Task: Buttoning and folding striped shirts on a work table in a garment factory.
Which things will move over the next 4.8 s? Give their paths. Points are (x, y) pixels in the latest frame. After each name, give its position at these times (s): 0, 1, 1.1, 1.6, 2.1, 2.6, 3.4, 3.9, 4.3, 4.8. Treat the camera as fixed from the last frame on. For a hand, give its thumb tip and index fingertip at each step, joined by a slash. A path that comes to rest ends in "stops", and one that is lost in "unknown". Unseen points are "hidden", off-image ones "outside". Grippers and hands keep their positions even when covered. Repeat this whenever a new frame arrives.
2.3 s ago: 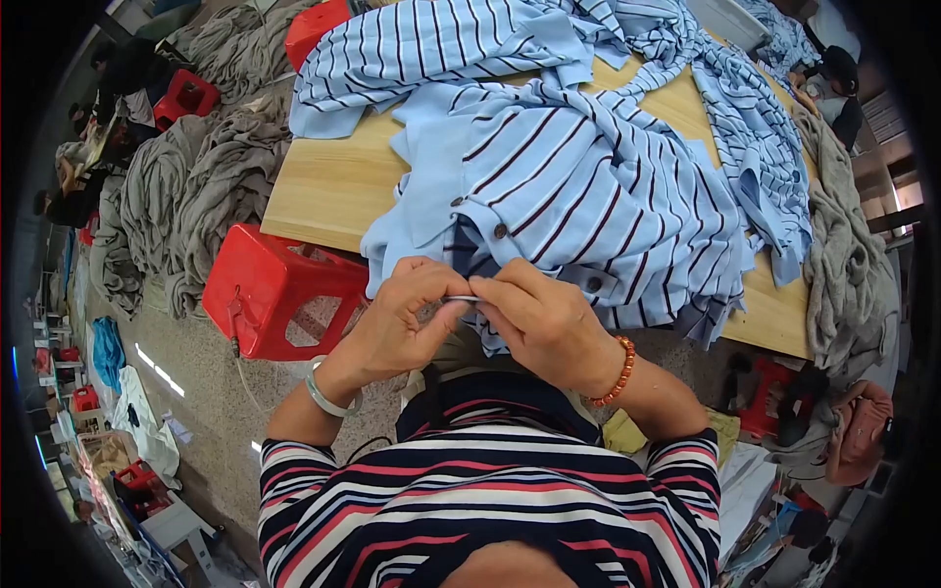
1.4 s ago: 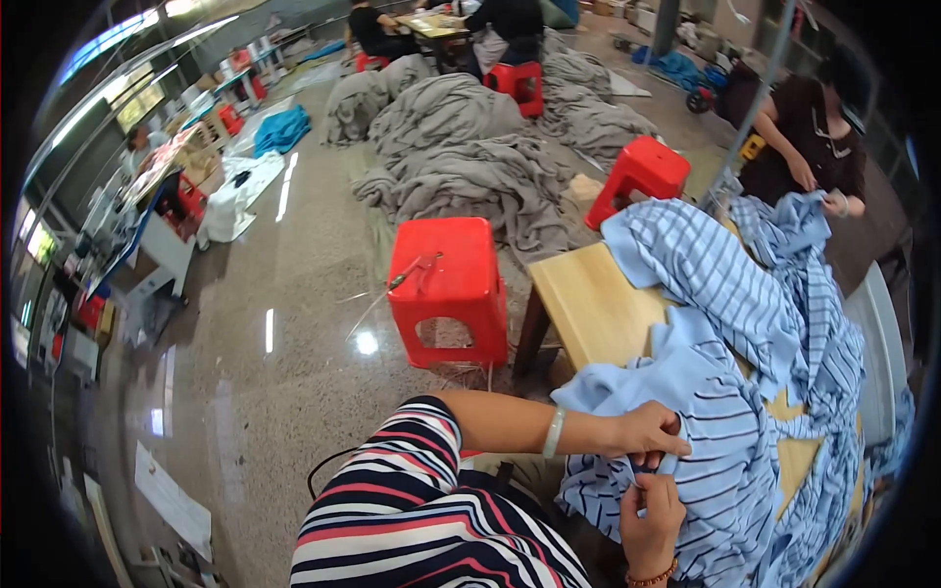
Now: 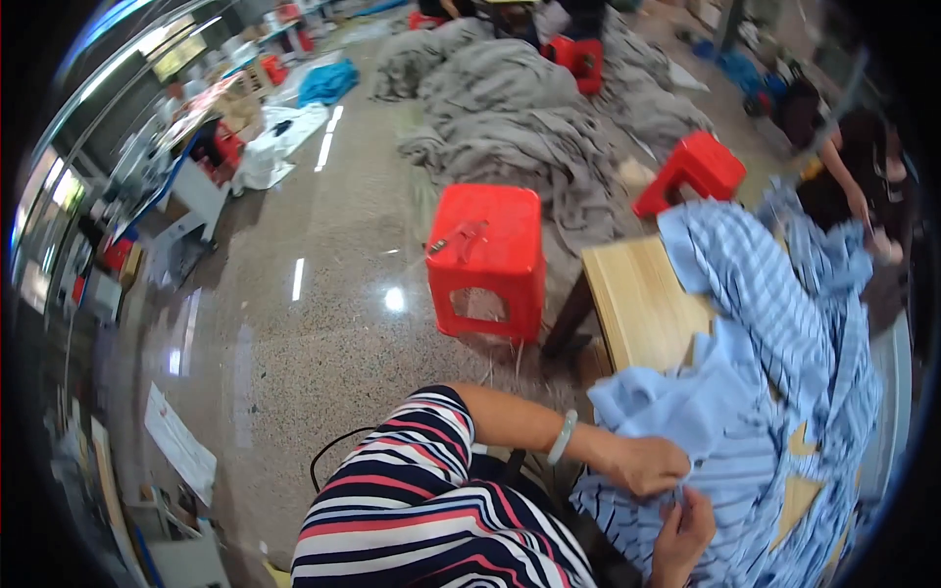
light blue striped shirt: (713, 448) (733, 461) (733, 463) (732, 461) (731, 470) (725, 466) (735, 482) (730, 490) (736, 482) (736, 470)
left hand: (667, 488)/(666, 474) (631, 452)/(643, 450) (628, 453)/(644, 453) (659, 450)/(666, 452) (672, 434)/(680, 426) (682, 443)/(679, 437) (664, 450)/(664, 444) (665, 450)/(671, 442) (656, 451)/(665, 451) (670, 444)/(669, 445)
right hand: (677, 501)/(683, 489) (660, 480)/(683, 457) (646, 472)/(660, 456) (639, 484)/(649, 475) (627, 484)/(640, 479) (639, 486)/(651, 480) (653, 481)/(666, 477) (662, 483)/(695, 463) (662, 475)/(678, 465) (669, 477)/(681, 470)

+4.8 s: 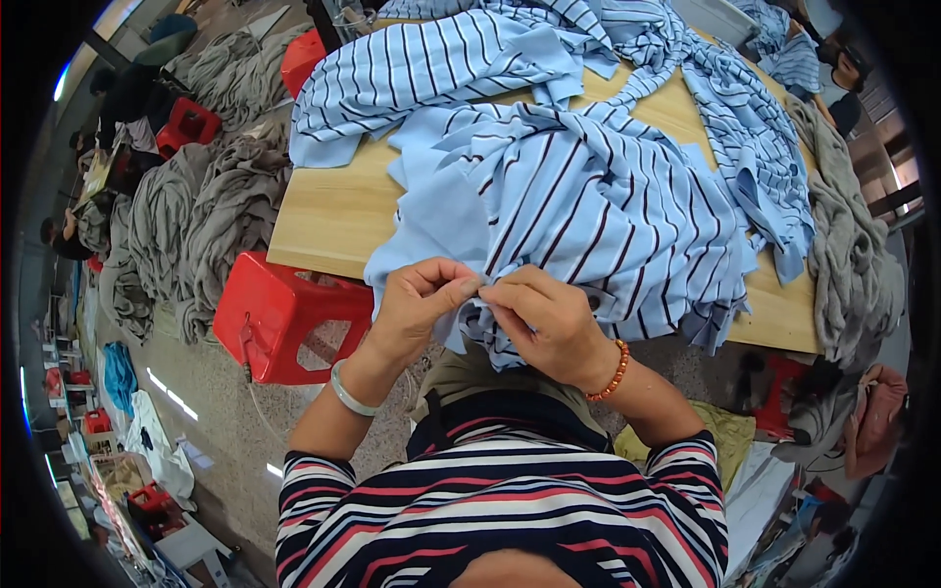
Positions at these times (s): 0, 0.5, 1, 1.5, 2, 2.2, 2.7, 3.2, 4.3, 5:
light blue striped shirt: (556, 213) (565, 215) (569, 227) (553, 218) (556, 248) (636, 251) (802, 426) (827, 133) hidden hidden
light blue striped shirt: hidden hidden hidden hidden hidden hidden (532, 232) (532, 232) (556, 238) (550, 223)
left hand: (466, 283)/(474, 279) (475, 297)/(476, 290) (467, 303)/(473, 292) (464, 288)/(468, 278) (474, 297)/(491, 236) (614, 372)/(668, 319) unknown
right hand: (499, 304)/(490, 293) (498, 318)/(490, 289) (507, 317)/(498, 295) (512, 297)/(491, 282) (590, 262)/(604, 153) (651, 214)/(648, 157) (832, 467)/(850, 450) unknown

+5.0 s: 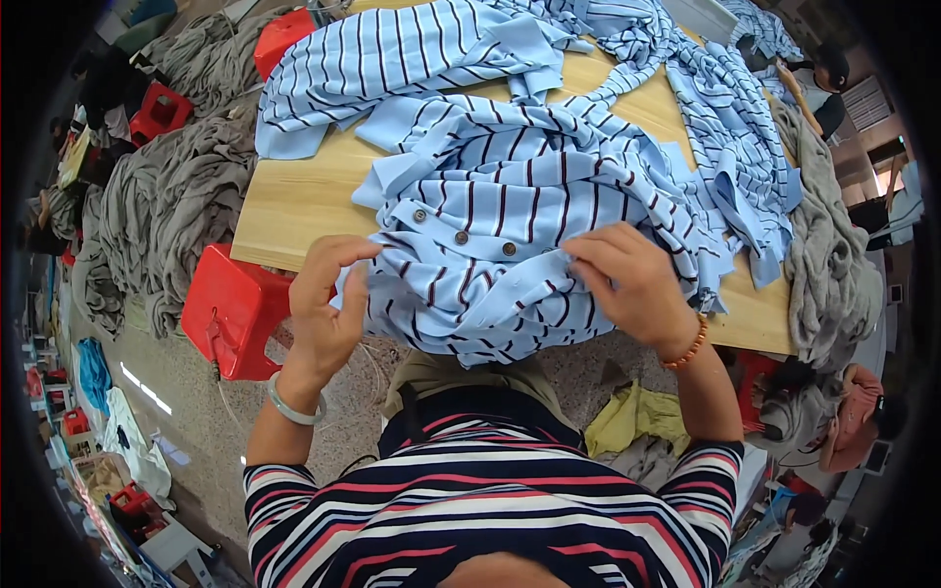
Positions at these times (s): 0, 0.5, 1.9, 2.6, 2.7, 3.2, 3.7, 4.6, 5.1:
light blue striped shirt: (522, 220) (549, 230) (537, 235) (537, 227) (540, 236) (533, 246) (533, 239) (527, 242) (520, 244)
left hand: (384, 281)/(382, 258) (522, 337)/(531, 281) (553, 304)/(548, 311) (526, 310)/(509, 311) (523, 311)/(509, 311) (508, 348)/(505, 334) (485, 353)/(491, 336) (509, 282)/(516, 285) (511, 307)/(518, 291)
right hand: (595, 264)/(574, 242) (576, 299)/(570, 289) (570, 312)/(563, 294) (558, 320)/(541, 299) (560, 317)/(543, 298) (562, 298)/(565, 290) (519, 349)/(507, 339) (530, 330)/(521, 324) (533, 322)/(524, 309)

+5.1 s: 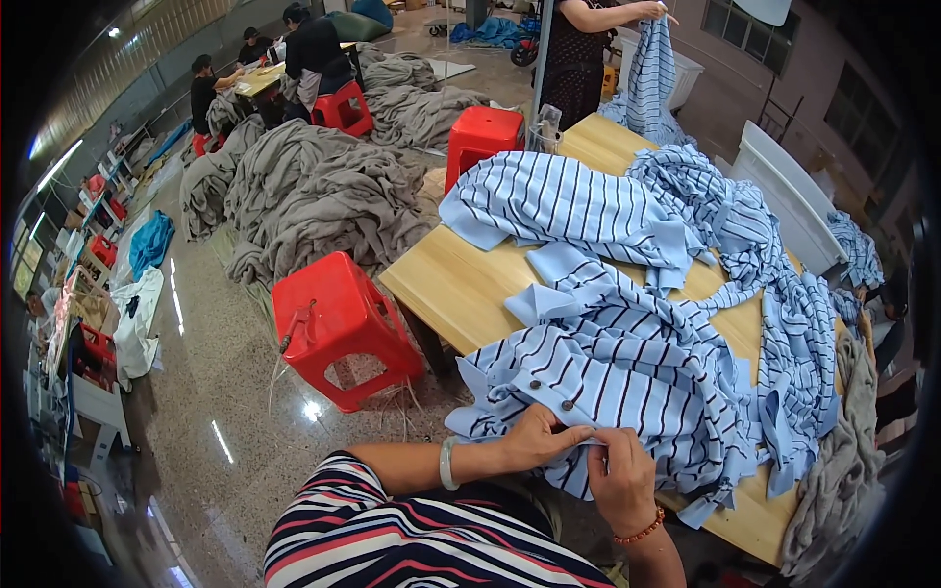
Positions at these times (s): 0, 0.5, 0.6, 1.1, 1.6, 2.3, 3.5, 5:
left hand: (584, 434)/(593, 426) (573, 452)/(570, 444) (573, 444)/(569, 438) (568, 444)/(561, 442) (539, 462)/(550, 450) (547, 409)/(549, 415) (554, 442)/(536, 443) (491, 435)/(502, 430)
right hand: (598, 449)/(600, 435) (595, 451)/(598, 432) (596, 450)/(596, 434) (600, 450)/(606, 444) (563, 461)/(561, 451) (568, 463)/(565, 454) (573, 453)/(566, 435) (569, 435)/(567, 422)

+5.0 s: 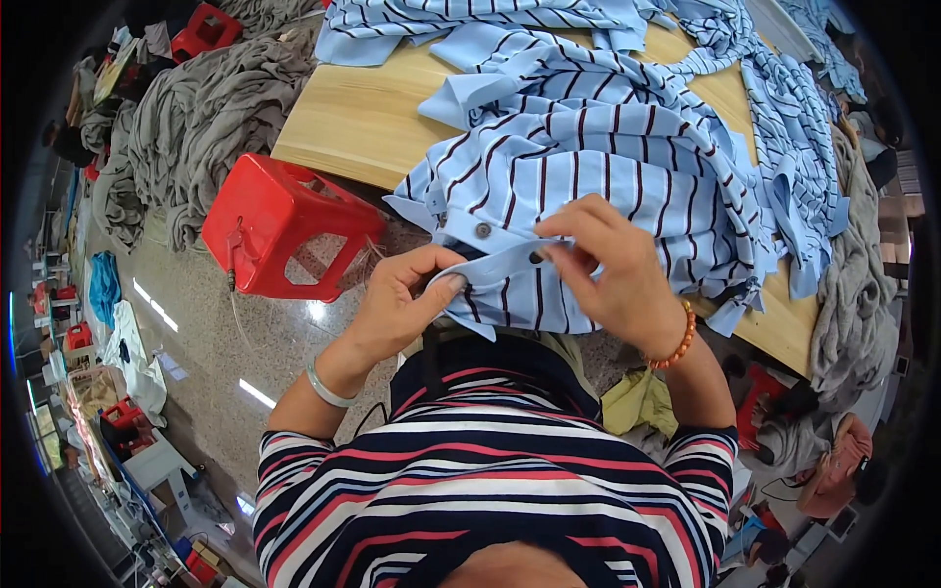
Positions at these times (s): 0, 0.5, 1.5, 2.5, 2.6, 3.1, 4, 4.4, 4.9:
light blue striped shirt: (588, 198) (579, 196) (629, 189) (618, 187) (610, 186) (590, 194) (566, 198) (587, 194) (618, 199)
left hand: (454, 282)/(466, 270) (463, 306)/(468, 284) (440, 261)/(447, 227) (459, 279)/(450, 273) (462, 275)/(453, 279) (450, 269)/(451, 258) (450, 312)/(451, 294) (423, 260)/(439, 245) (422, 255)/(429, 266)
right hand: (553, 255)/(545, 238) (513, 314)/(499, 299) (485, 294)/(495, 285) (498, 294)/(488, 261) (511, 293)/(492, 264) (506, 278)/(509, 271) (476, 308)/(463, 298) (465, 307)/(455, 291) (452, 294)/(448, 278)

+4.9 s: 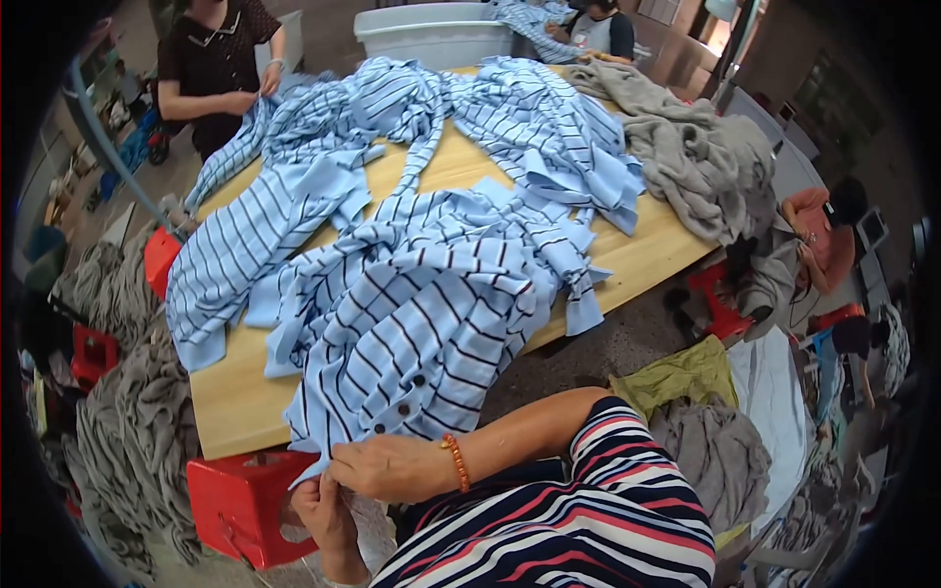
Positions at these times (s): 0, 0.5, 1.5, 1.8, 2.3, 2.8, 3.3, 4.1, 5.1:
light blue striped shirt: (412, 338) (420, 326) (384, 359) (378, 360) (379, 356) (521, 259) (644, 273) (456, 4) hidden
left hand: (328, 472)/(340, 475) (329, 469)/(340, 468) (354, 463)/(350, 459) (350, 467)/(350, 461) (368, 478)/(345, 445) (414, 414)/(382, 375) (411, 413)/(378, 375) (417, 433)/(385, 391) (286, 348)/(275, 336)
right hand: (357, 484)/(347, 477) (354, 474)/(352, 460) (370, 442)/(356, 443) (372, 452)/(357, 448) (475, 249)/(467, 231) (540, 296)/(557, 221) (699, 290)/(701, 259) outside (461, 271)/(436, 249)

